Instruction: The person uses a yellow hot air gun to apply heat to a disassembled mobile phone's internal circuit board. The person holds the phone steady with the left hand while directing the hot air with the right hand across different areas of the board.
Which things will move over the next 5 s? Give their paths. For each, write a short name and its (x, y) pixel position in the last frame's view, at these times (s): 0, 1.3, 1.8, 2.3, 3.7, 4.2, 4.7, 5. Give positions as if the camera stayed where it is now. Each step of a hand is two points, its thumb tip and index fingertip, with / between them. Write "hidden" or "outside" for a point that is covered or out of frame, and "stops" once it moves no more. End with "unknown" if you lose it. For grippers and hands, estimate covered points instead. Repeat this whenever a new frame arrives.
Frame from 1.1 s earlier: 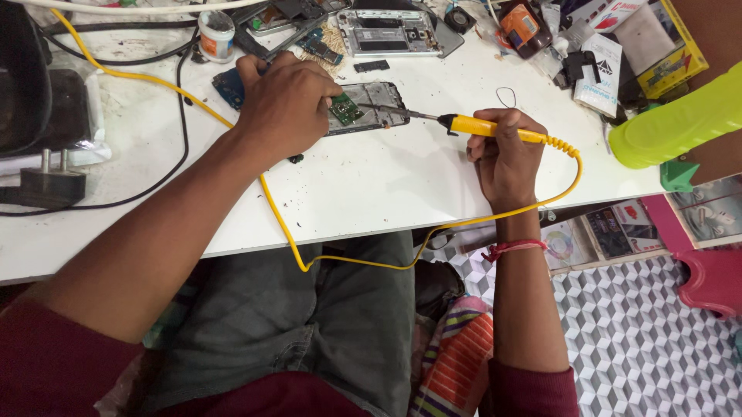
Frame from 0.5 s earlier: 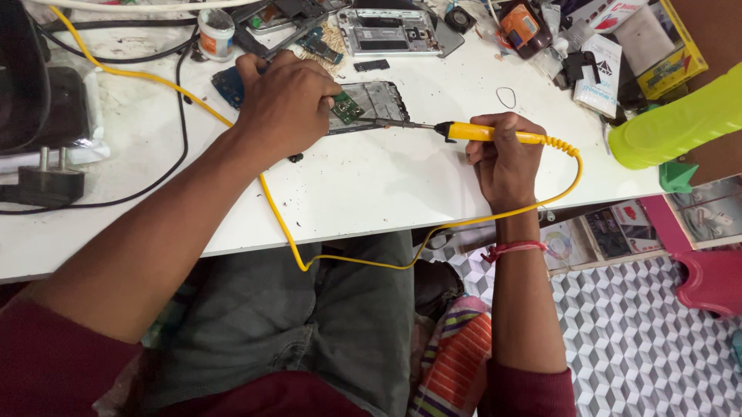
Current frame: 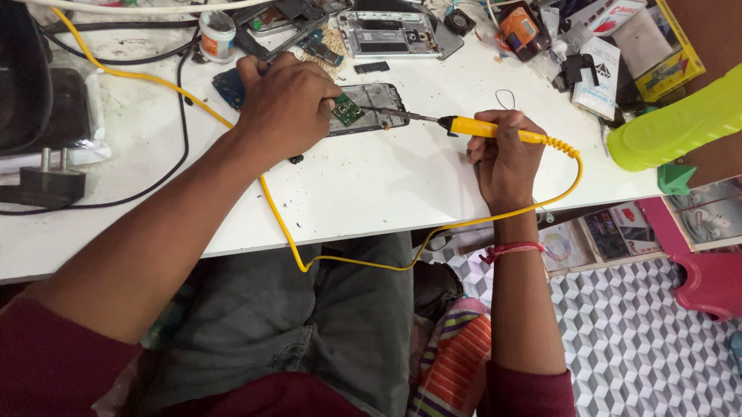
left hand: (324, 105)/(334, 100) (325, 106)/(336, 100) (325, 106)/(335, 100) (326, 105)/(335, 100) (325, 106)/(334, 100) (324, 105)/(335, 101) (335, 116)/(335, 103) (340, 120)/(334, 101)
right hand: (515, 113)/(481, 119) (512, 116)/(477, 122) (520, 115)/(481, 123) (530, 113)/(489, 121) (517, 119)/(481, 121) stops

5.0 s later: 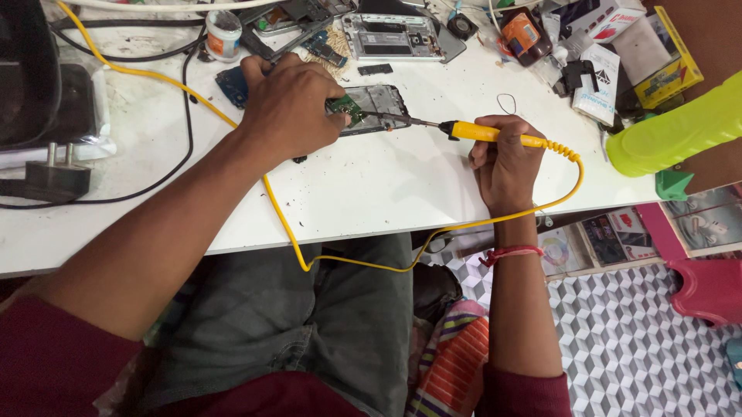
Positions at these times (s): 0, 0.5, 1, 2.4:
left hand: (344, 122)/(338, 102) (344, 119)/(340, 99) (322, 111)/(343, 94) (330, 135)/(335, 115)
right hand: (520, 121)/(484, 124) (540, 125)/(491, 127) (534, 120)/(487, 124) (485, 133)/(484, 126)

